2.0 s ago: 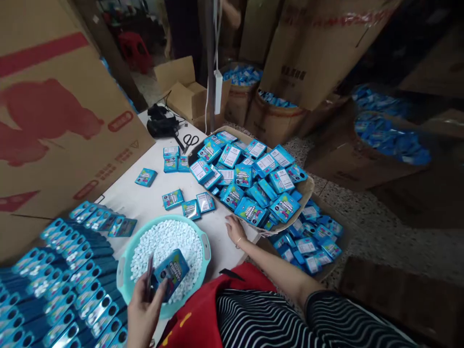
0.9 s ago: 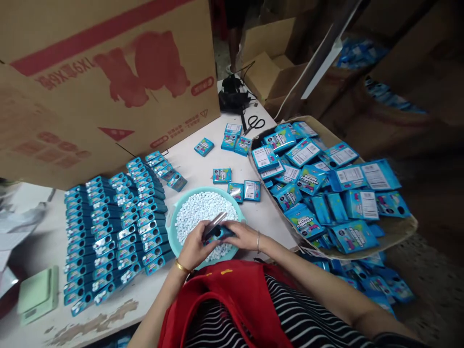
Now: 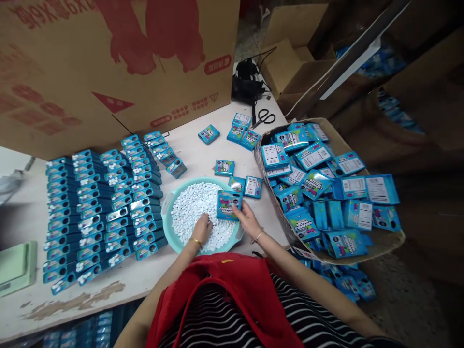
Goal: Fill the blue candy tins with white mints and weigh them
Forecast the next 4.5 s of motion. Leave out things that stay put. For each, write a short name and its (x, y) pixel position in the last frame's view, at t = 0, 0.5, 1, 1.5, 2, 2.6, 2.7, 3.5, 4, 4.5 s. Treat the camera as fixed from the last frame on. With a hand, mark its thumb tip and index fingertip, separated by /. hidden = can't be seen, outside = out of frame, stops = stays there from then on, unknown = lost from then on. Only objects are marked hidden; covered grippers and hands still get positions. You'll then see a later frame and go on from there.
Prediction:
metal scoop: (195, 231) (206, 218) (213, 216) (193, 213) (211, 213) (213, 220) (215, 220) (217, 214) (207, 217) (217, 218)
blue candy tin: (229, 205) (232, 209) (223, 217) (230, 206) (236, 202) (222, 214) (221, 215) (237, 203) (230, 208) (222, 213)
left hand: (209, 224)/(212, 219) (197, 227)/(201, 219) (204, 225)/(214, 217) (186, 217)/(190, 217) (206, 218)/(208, 214) (201, 227)/(205, 223) (202, 227)/(206, 226) (210, 221)/(215, 216) (200, 225)/(203, 219) (204, 223)/(207, 226)
right hand: (232, 207)/(231, 201) (239, 217)/(235, 205) (230, 223)/(222, 213) (237, 214)/(235, 203) (240, 212)/(243, 200) (234, 220)/(226, 210) (233, 221)/(226, 211) (242, 211)/(242, 200) (240, 216)/(235, 205) (234, 219)/(227, 209)

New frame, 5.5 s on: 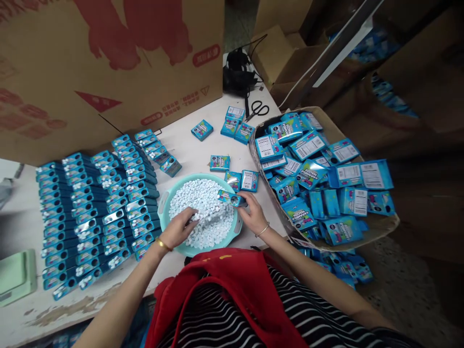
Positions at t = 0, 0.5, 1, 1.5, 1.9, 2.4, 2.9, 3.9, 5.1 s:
metal scoop: (205, 218) (211, 216) (208, 204) (171, 167) (167, 164) (181, 208) (207, 212) (209, 217) (203, 216)
blue candy tin: (231, 198) (217, 211) (208, 206) (168, 170) stops
blue candy tin: (220, 163) (220, 163) (220, 163) (214, 163) (208, 159) (229, 170) (242, 210) (215, 212) (220, 205)
left hand: (197, 221)/(199, 215) (198, 224)/(201, 223) (201, 211)/(202, 195) (171, 172)/(165, 168) (167, 171)/(159, 158) (174, 212)/(177, 210) (208, 219)/(211, 215) (196, 223)/(200, 224) (195, 225)/(198, 218)
right hand: (238, 206)/(236, 196) (229, 216)/(221, 206) (212, 209)/(208, 197) (210, 172)/(211, 153) (203, 166)/(207, 152) (227, 162)/(226, 158) (244, 202)/(241, 197) (223, 218)/(215, 209) (230, 211)/(224, 201)

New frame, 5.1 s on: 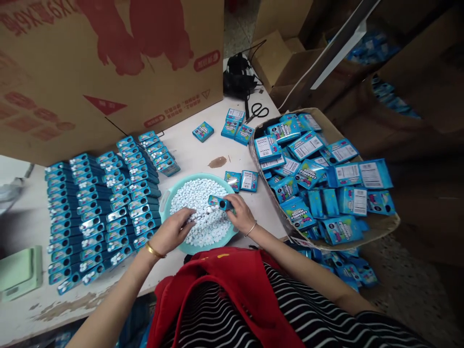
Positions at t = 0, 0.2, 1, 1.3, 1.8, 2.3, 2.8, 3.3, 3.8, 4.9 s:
metal scoop: (202, 214) (206, 212) (211, 208) (210, 216) (208, 212) (193, 219) (213, 218) (208, 214) (213, 202) (184, 202)
blue candy tin: (220, 203) (215, 208) (226, 196) (227, 195) (213, 209) (222, 199) (226, 194) (214, 209) (216, 208) (171, 172)
blue candy tin: (233, 180) (233, 180) (233, 180) (233, 180) (233, 180) (233, 180) (233, 180) (233, 180) (233, 180) (236, 164)
left hand: (195, 222)/(197, 216) (196, 221)/(199, 217) (205, 216)/(211, 211) (203, 221)/(206, 214) (195, 219)/(203, 212) (185, 223)/(190, 222) (208, 222)/(210, 216) (197, 219)/(199, 219) (205, 217)/(209, 199) (175, 206)/(180, 204)
right hand: (229, 209)/(223, 200) (226, 214)/(217, 205) (232, 202)/(232, 193) (232, 203)/(232, 193) (225, 215)/(215, 206) (230, 206)/(226, 196) (230, 202)/(231, 192) (226, 214)/(217, 204) (221, 213)/(216, 202) (244, 162)/(234, 163)

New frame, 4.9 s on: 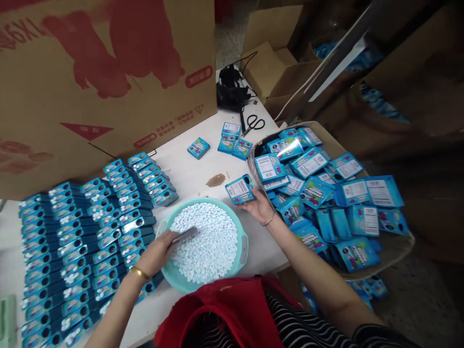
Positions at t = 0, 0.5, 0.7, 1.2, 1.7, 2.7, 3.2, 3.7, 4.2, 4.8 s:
metal scoop: (185, 235) (192, 240) (195, 243) (205, 250) (210, 252) (206, 246) (217, 257) (201, 230) (209, 248) (217, 254)
blue candy tin: (240, 189) (256, 231) (248, 247) (228, 245) (220, 250) (231, 248) (220, 253) (230, 246) (234, 248) (220, 249)
left hand: (175, 241)/(180, 237) (209, 243)/(214, 236) (210, 245)/(212, 237) (197, 265)/(199, 255) (197, 265)/(204, 263) (200, 257)/(201, 247) (203, 271)/(207, 265) (196, 241)/(202, 234) (205, 257)/(205, 246) (206, 271)/(213, 250)
right hand: (249, 189)/(238, 187) (256, 228)/(245, 221) (258, 233)/(237, 232) (225, 265)/(225, 231) (220, 259)/(218, 236) (222, 266)/(230, 233) (220, 261)/(219, 239) (222, 262)/(230, 231) (225, 265)/(233, 233) (220, 259)/(219, 237)

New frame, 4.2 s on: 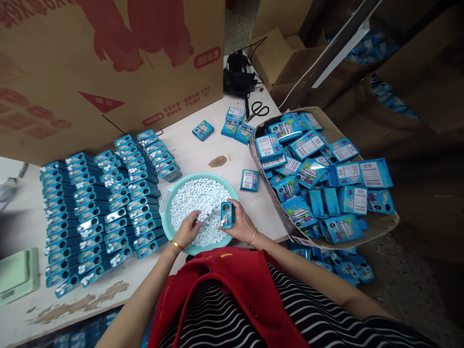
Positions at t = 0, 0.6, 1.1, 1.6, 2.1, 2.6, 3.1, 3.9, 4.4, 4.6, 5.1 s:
metal scoop: (205, 216) (212, 211) (204, 203) (209, 219) (206, 219) (204, 204) (179, 172) (166, 192) (174, 228) (177, 244) (191, 210)
blue candy tin: (228, 215) (216, 215) (226, 210) (230, 214) (217, 216) (216, 211) (179, 178) (171, 179) stops
blue candy tin: (203, 130) (203, 130) (203, 130) (203, 130) (203, 130) (203, 130) (203, 130) (201, 139) (238, 187) (238, 195) (271, 238)
left hand: (201, 222)/(203, 213) (201, 222)/(208, 210) (197, 212)/(203, 206) (204, 224)/(207, 216) (198, 225)/(202, 215) (211, 218)/(202, 218) (176, 186)/(173, 178) (162, 199)/(162, 196) unknown
right hand: (219, 227)/(228, 200) (215, 223)/(215, 203) (217, 222)/(227, 196) (221, 226)/(231, 200) (214, 223)/(216, 202) (209, 222)/(217, 199) (203, 182)/(209, 163) (203, 147)/(199, 134) (232, 180)/(228, 183) (228, 193)/(228, 189) (263, 233)/(265, 219)

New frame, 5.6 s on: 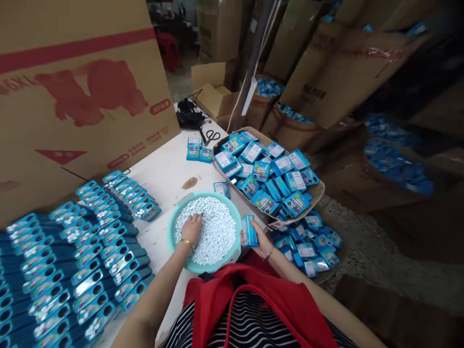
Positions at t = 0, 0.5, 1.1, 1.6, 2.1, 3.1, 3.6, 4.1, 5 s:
blue candy tin: (249, 231) (240, 231) (224, 219) (225, 221) (231, 216) (219, 220) (230, 211) stops
left hand: (197, 225)/(203, 222) (211, 242)/(214, 234) (202, 231)/(205, 225) (207, 227)/(209, 227) (210, 239)/(215, 235) (205, 225)/(208, 223) (209, 233)/(214, 229) (206, 237)/(208, 229) (198, 230)/(203, 227)
right hand: (250, 218)/(242, 229) (243, 227)/(240, 222) (229, 225)/(223, 216) (231, 227)/(226, 220) (233, 221)/(234, 213) (227, 226)/(220, 218) (232, 217)/(233, 210) stops

